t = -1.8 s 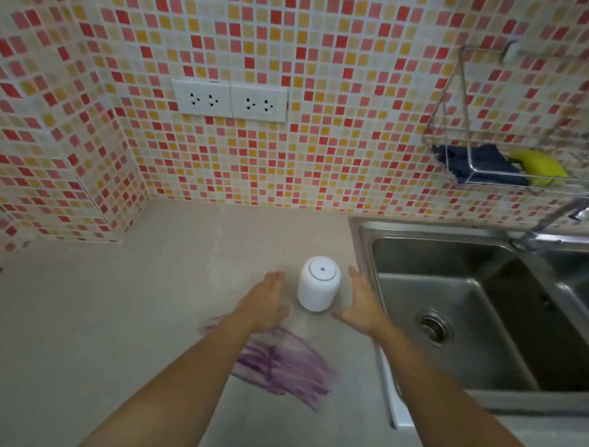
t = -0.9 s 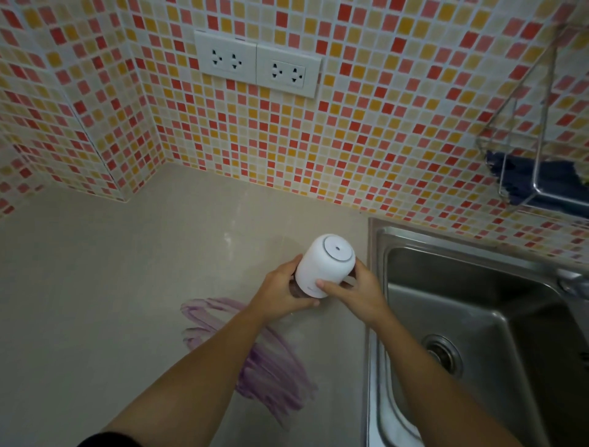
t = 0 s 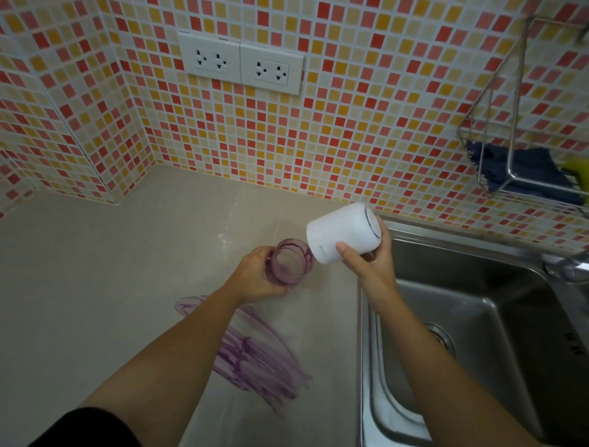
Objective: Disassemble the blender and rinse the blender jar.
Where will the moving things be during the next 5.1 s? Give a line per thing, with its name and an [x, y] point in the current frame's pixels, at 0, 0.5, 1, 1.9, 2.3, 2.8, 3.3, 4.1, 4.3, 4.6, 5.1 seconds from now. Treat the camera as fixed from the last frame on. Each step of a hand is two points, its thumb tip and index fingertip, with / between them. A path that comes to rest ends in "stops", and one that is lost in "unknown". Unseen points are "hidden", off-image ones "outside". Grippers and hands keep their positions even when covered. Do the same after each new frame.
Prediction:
white cylindrical blender body: [343, 233] [332, 268] [331, 266] [317, 278] stops
clear blender jar: [289, 262] [259, 243] [248, 244] [293, 198] [463, 246] [501, 315] [506, 312] [539, 295] [551, 294] [561, 289] [550, 293]
slender blender blade shaft: hidden [313, 244] [332, 261] [320, 266] [320, 266] [320, 266] hidden hidden hidden hidden hidden
chrome faucet lever: hidden hidden hidden hidden [567, 270] [567, 270] [567, 270] [587, 278] [583, 282] outside outside
left hand: [288, 289]/[280, 251] [271, 269]/[253, 238] [261, 270]/[242, 237] [311, 236]/[290, 188] [476, 296]/[468, 226] [513, 343]/[493, 295] [485, 313]/[508, 289] [552, 323]/[534, 280] [571, 322]/[544, 277] [584, 318]/[554, 275] [572, 322]/[542, 283]
right hand: [335, 248]/[366, 217] [324, 280]/[349, 265] [309, 290]/[334, 257] [343, 303]/[380, 267] [499, 289]/[511, 273] outside outside [569, 309]/[573, 269] [558, 308]/[555, 271] [567, 328]/[573, 303] [577, 349]/[572, 325]

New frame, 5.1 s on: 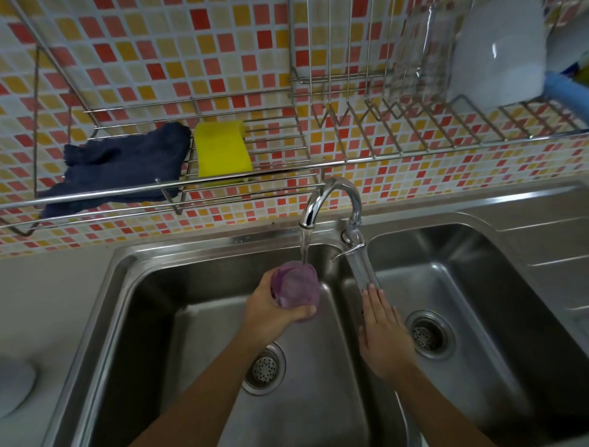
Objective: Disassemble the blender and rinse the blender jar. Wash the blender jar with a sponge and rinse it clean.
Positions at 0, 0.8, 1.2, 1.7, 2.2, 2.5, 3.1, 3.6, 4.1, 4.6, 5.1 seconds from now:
clear blender jar: [295, 286] [301, 292] [299, 292] [294, 293] [287, 300] [277, 296] [261, 337] [255, 327] [246, 312] [190, 317] [136, 311]
yellow sponge: [223, 150] [223, 150] [223, 150] [223, 150] [223, 150] [223, 150] [223, 150] [223, 150] [223, 150] [223, 150] [167, 104]
chrome faucet lever: [349, 251] [349, 251] [349, 251] [349, 251] [346, 245] [354, 234] [359, 242] stops
left hand: [317, 316]/[293, 273] [318, 321]/[298, 279] [316, 321]/[295, 278] [310, 325]/[292, 281] [301, 334]/[284, 286] [292, 330]/[273, 283] [265, 367]/[257, 311] [239, 342]/[258, 295] [241, 341]/[242, 285] [203, 358]/[187, 280] [157, 356]/[128, 272]
right hand: [366, 329]/[369, 297] [370, 329]/[368, 294] [367, 332]/[367, 293] [368, 300]/[373, 276] [344, 260]/[335, 252] [361, 230]/[359, 228] [370, 325]/[375, 292] [371, 331]/[374, 294] [357, 313]/[365, 290] [222, 120]/[247, 80] [159, 135]/[162, 60]

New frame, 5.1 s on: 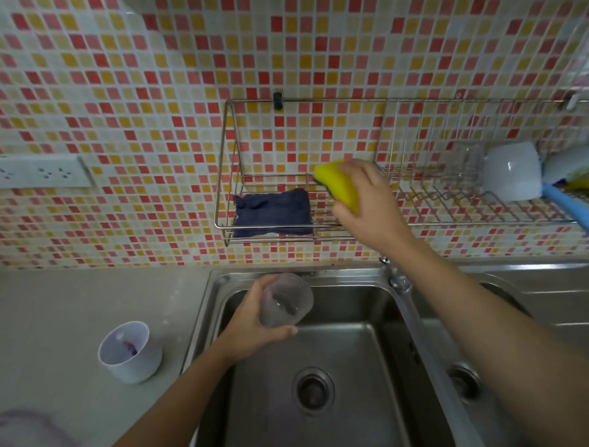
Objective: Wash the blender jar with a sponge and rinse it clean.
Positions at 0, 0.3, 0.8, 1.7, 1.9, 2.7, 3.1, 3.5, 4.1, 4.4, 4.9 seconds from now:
clear blender jar: [285, 300] [299, 300] [345, 311] [373, 323] [374, 325] [383, 329] [377, 337] [391, 339] [385, 342] [384, 337] [352, 317]
yellow sponge: [338, 185] [354, 305] [357, 321] [382, 327] [387, 323] [391, 329] [384, 355] [393, 343] [385, 357] [385, 354] [399, 288]
left hand: [296, 331]/[282, 275] [301, 329]/[294, 273] [352, 345]/[336, 289] [384, 363]/[374, 287] [385, 362]/[375, 289] [386, 370]/[378, 294] [384, 365]/[370, 306] [393, 378]/[380, 308] [391, 376]/[376, 317] [390, 373]/[374, 314] [364, 350]/[336, 301]
right hand: [336, 200]/[339, 165] [365, 327]/[346, 285] [380, 334]/[362, 326] [410, 346]/[405, 350] [406, 327]/[411, 335] [426, 346]/[426, 353] [429, 365]/[401, 366] [435, 373]/[433, 375] [417, 396]/[400, 371] [410, 393]/[401, 369] [415, 295]/[403, 265]

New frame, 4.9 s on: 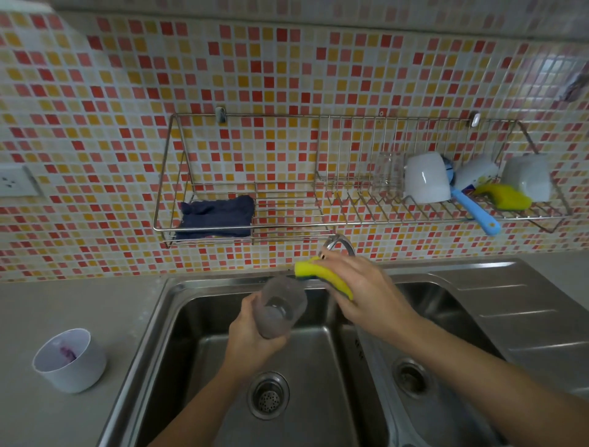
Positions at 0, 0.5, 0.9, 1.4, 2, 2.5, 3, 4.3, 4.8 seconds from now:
clear blender jar: [280, 306] [250, 290] [235, 286] [280, 300] [309, 288] [315, 296] [315, 294] [314, 307] [304, 307]
yellow sponge: [325, 277] [278, 188] [266, 200] [273, 205] stops
left hand: [291, 336]/[265, 292] [273, 318]/[238, 275] [260, 313]/[229, 273] [313, 350]/[282, 296] [328, 306]/[303, 283] [333, 317]/[311, 292] [329, 301]/[312, 294] [326, 323]/[311, 304] [318, 326]/[301, 305]
right hand: [322, 277]/[312, 252] [268, 192]/[279, 177] [260, 174]/[260, 169] [360, 286]/[368, 268] [337, 311]/[330, 279] [349, 348]/[357, 331] [350, 348]/[358, 327] [351, 347]/[358, 323] [353, 309]/[348, 291]

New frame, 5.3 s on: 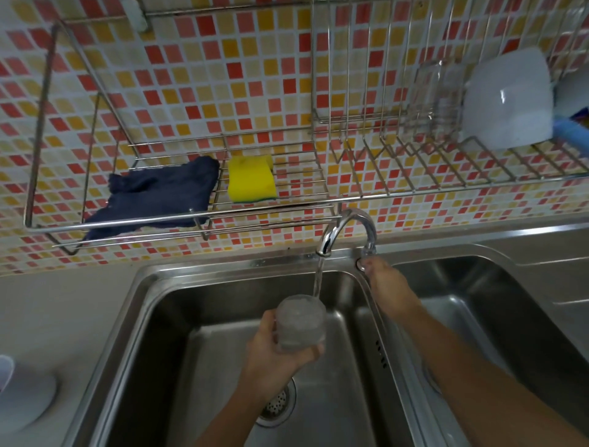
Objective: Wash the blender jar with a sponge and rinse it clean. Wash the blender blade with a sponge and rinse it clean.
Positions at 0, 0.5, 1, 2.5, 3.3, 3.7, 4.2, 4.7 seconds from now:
white cylindrical blender body: [20, 394] [20, 394] [20, 394] [20, 394] [5, 395] [9, 399] [6, 400] outside
clear blender jar: [300, 323] [301, 350] [287, 339] outside outside stops
slender blender blade shaft: hidden hidden hidden [12, 386] [12, 386] [9, 394] [23, 387] outside
left hand: [326, 352]/[298, 315] [308, 381]/[292, 325] [267, 377]/[295, 326] outside outside outside outside outside
right hand: [371, 272]/[363, 265] [376, 353]/[385, 324] [381, 365]/[387, 325] [34, 444]/[94, 385] outside/[17, 353] outside/[6, 354] outside/[4, 354] outside/[9, 325]

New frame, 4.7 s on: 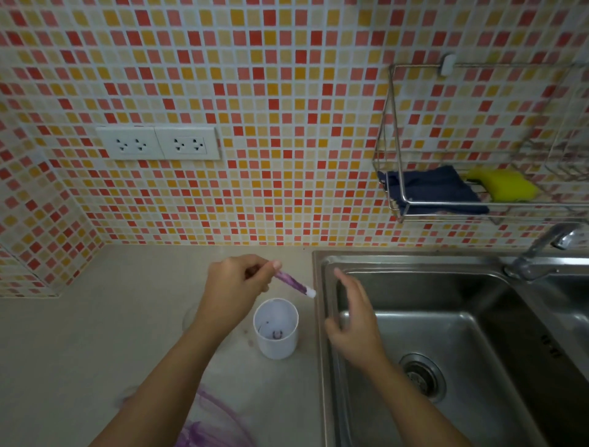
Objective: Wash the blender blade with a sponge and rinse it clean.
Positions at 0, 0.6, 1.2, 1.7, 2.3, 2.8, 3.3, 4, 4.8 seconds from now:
slender blender blade shaft: [293, 282] [455, 274] [452, 281] [482, 311] [504, 314] [513, 320] [519, 322] [530, 317] [523, 332]
yellow sponge: [503, 184] [507, 184] [540, 144] [512, 296] [542, 296] [557, 303] [558, 316] [558, 319] [552, 323]
left hand: [280, 259]/[280, 268] [444, 259]/[451, 277] [455, 285]/[457, 289] [494, 311]/[508, 315] [513, 317]/[521, 321] [524, 321]/[534, 327] [538, 323]/[566, 339] [563, 321]/[561, 314] [573, 346]/[569, 332]
right hand: [330, 312]/[340, 267] [517, 179]/[539, 154] [566, 161]/[572, 124] [546, 317]/[536, 273] [564, 317]/[555, 277] [578, 326]/[569, 285] [584, 338]/outside [581, 337]/[587, 295] [580, 344]/[581, 303]

